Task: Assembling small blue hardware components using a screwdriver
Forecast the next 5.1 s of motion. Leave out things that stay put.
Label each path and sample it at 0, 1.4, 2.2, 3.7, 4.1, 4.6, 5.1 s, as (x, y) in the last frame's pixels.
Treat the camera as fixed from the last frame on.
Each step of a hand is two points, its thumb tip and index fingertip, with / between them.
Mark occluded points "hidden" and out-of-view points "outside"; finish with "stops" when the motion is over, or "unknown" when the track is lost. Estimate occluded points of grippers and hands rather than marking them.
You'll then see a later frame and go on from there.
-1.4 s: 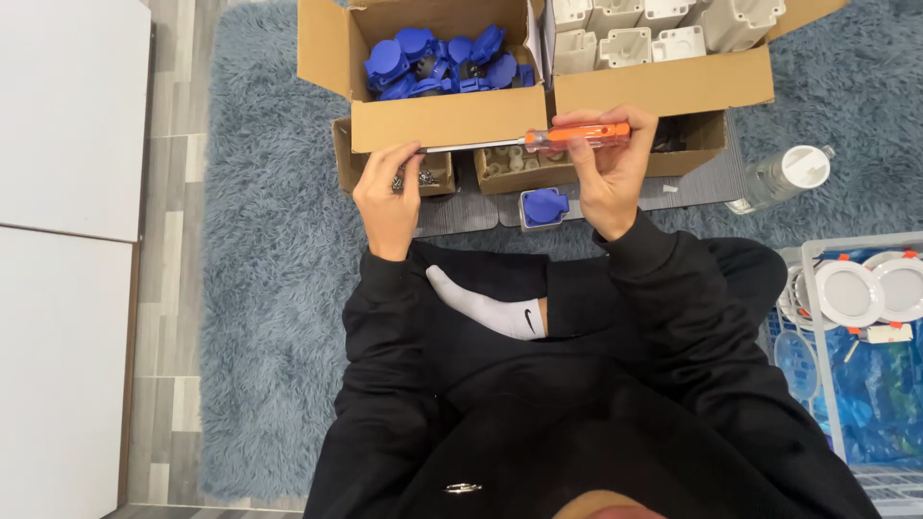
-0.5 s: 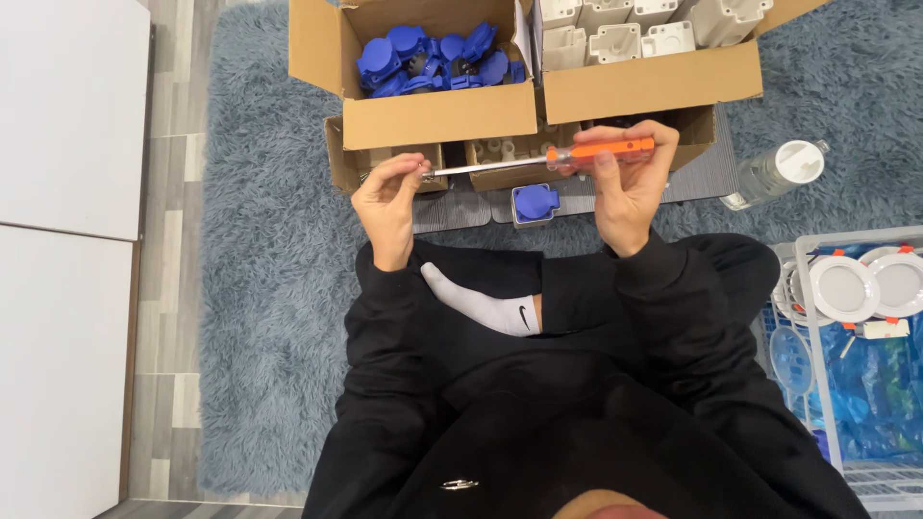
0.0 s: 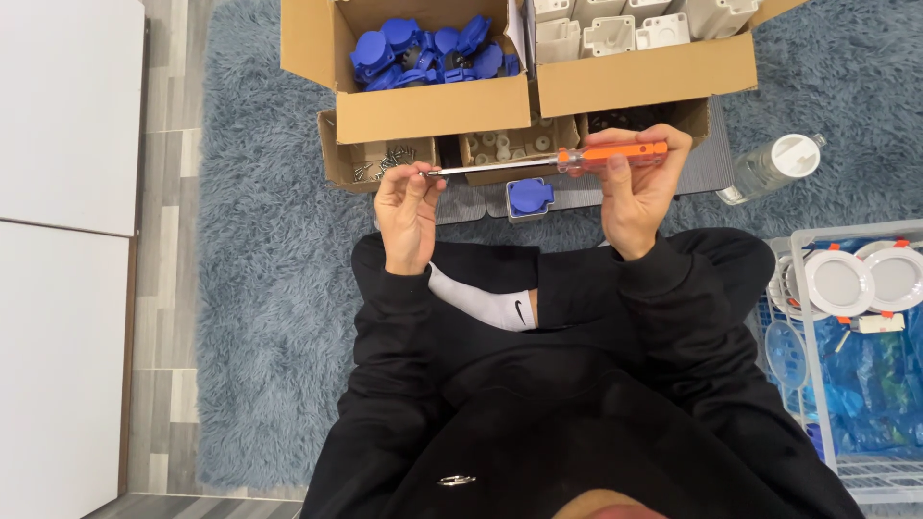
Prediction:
orange-handled screwdriver: (568, 160) (580, 132) (579, 119) (567, 138) (569, 125) (564, 141) (567, 127)
small metal screw: (425, 173) (538, 177) hidden hidden hidden hidden hidden
left hand: (415, 174)/(416, 171) (553, 210)/(536, 188) stops
right hand: (620, 154)/(645, 139) (601, 115)/(624, 85) (540, 111)/(578, 55) (589, 144)/(563, 63) (531, 120)/(562, 63) (585, 145)/(561, 66) (518, 123)/(557, 80)

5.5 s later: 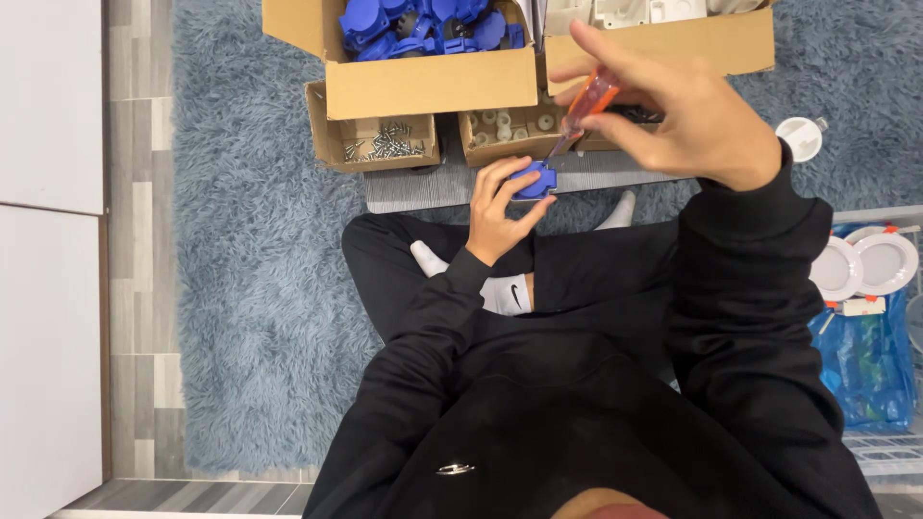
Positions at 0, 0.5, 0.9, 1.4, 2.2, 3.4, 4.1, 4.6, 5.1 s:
orange-handled screwdriver: (574, 125) (581, 112) (580, 129) (584, 117) (578, 129) (451, 142) (502, 136) (543, 156) (550, 162)
small metal screw: hidden hidden hidden hidden hidden hidden (392, 129) (403, 173) (414, 186)
left hand: (550, 198)/(536, 174) (551, 198)/(537, 174) (550, 199)/(536, 175) (551, 200)/(537, 175) (551, 201)/(537, 177) (549, 217)/(538, 187) (433, 210)/(425, 196) (405, 192)/(389, 159) (417, 194)/(417, 179)
right hand: (589, 133)/(573, 35) (534, 97)/(581, 47) (611, 139)/(586, 34) (556, 100)/(593, 55) (584, 138)/(584, 80) (472, 162)/(472, 144) (538, 143)/(568, 122) (603, 149)/(631, 131) (604, 153)/(633, 133)

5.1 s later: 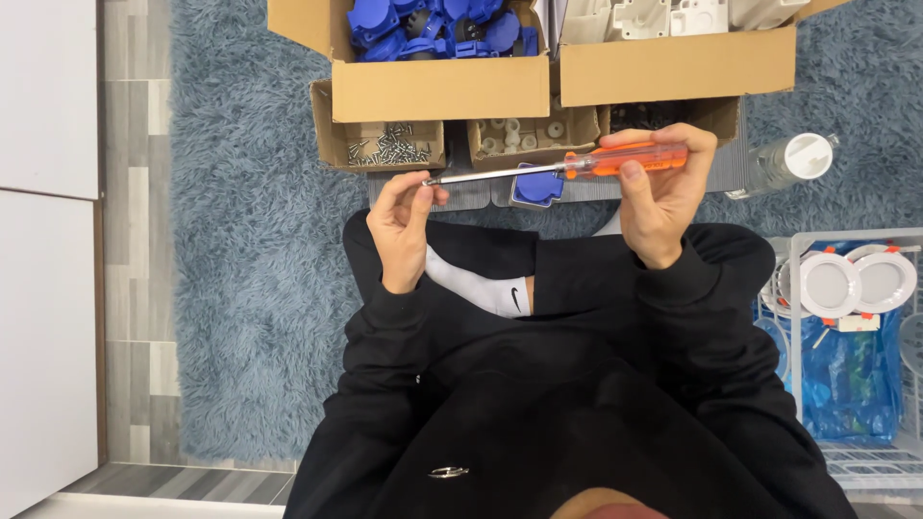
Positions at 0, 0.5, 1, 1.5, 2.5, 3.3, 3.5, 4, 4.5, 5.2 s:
orange-handled screwdriver: (573, 164) (590, 191) (628, 190) (636, 163) (600, 172) (595, 177) (597, 170) (598, 178) stops
small metal screw: (427, 182) (460, 219) (515, 235) (553, 190) hidden hidden hidden hidden hidden hidden
left hand: (430, 190)/(430, 174) (458, 224)/(463, 215) (516, 245)/(520, 228) (557, 210)/(545, 169) (556, 202)/(550, 177) stops
right hand: (629, 158)/(660, 138) (638, 189)/(672, 152) (676, 180)/(758, 114) (663, 161)/(732, 106) (620, 174)/(654, 116) (612, 186)/(622, 127) (587, 172)/(627, 117) (613, 178)/(617, 109) (579, 181)/(616, 121) (621, 196)/(608, 118)

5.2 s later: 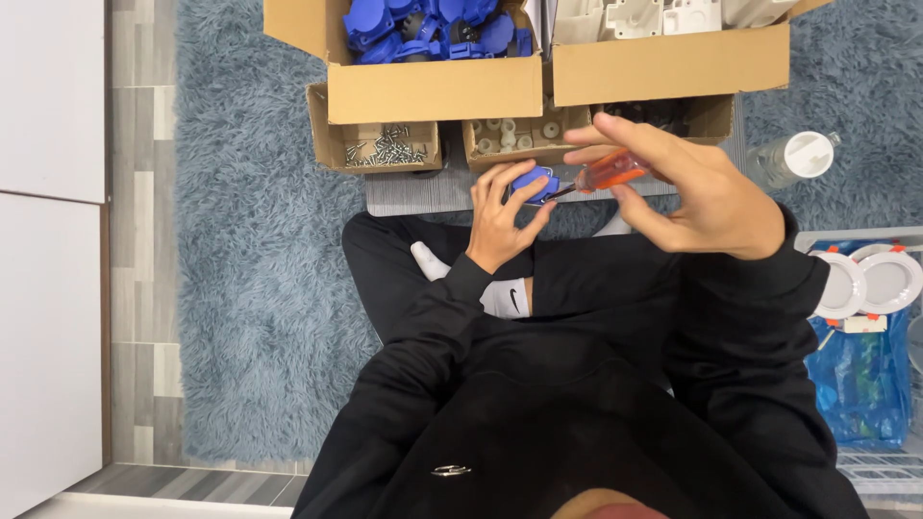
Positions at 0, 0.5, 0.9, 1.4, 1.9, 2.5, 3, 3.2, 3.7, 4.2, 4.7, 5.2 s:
orange-handled screwdriver: (587, 180) (592, 174) (588, 176) (597, 173) (589, 181) (591, 180) (579, 186) (581, 180) (592, 180) (472, 143) (452, 133) (492, 136)
left hand: (552, 203)/(548, 179) (552, 207)/(547, 179) (551, 207)/(547, 180) (552, 207)/(548, 180) (551, 205)/(546, 181) (550, 204)/(546, 180) (552, 206)/(547, 181) (553, 207)/(546, 182) (552, 207)/(547, 183) (555, 211)/(541, 190) (513, 221)/(503, 200) (405, 160)/(372, 135)
right hand: (616, 195)/(599, 118) (559, 163)/(610, 126) (620, 184)/(618, 95) (571, 160)/(617, 141) (618, 200)/(614, 104) (570, 180)/(582, 133) (583, 207)/(580, 152) (572, 193)/(596, 128) (606, 185)/(657, 117) (485, 155)/(518, 126) (462, 146)/(481, 119) (521, 146)/(557, 118)

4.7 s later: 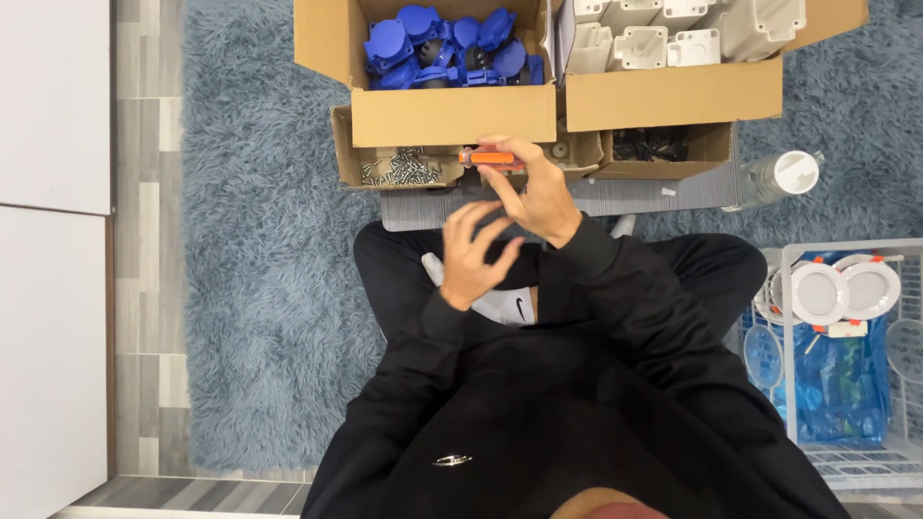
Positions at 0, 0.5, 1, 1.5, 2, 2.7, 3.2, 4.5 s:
orange-handled screwdriver: (469, 156) (511, 161) (537, 166) (555, 171) (575, 186) (576, 219) (591, 232) (475, 188)
small metal screw: hidden (417, 157) (428, 159) (421, 169) (434, 191) (442, 216) (484, 252) (516, 220)
left hand: (522, 237)/(514, 217) (423, 180)/(393, 158) (427, 158)/(428, 150) (420, 165)/(419, 166) (426, 189)/(422, 187) (440, 218)/(434, 212) (495, 259)/(488, 240) (482, 194)/(437, 159)
right hand: (478, 168)/(497, 143) (538, 170)/(572, 146) (570, 174)/(609, 156) (591, 173)/(632, 152) (624, 186)/(659, 164) (620, 220)/(663, 200) (627, 225)/(676, 186) (512, 221)/(534, 195)

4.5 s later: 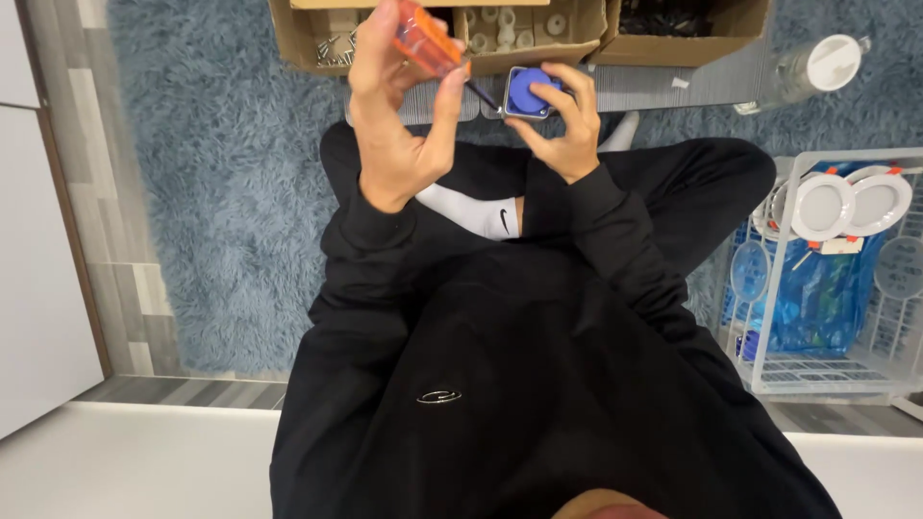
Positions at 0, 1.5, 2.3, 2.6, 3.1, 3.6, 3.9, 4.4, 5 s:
orange-handled screwdriver: (450, 63) (499, 45) (516, 61) (523, 59) (527, 63) (531, 55) (521, 53) (527, 57) (529, 53)
left hand: (461, 76)/(391, 14) (503, 53)/outside (511, 63)/outside (519, 56)/outside (520, 57)/(544, 8) (521, 63)/outside (545, 71)/outside (546, 70)/outside (538, 71)/outside

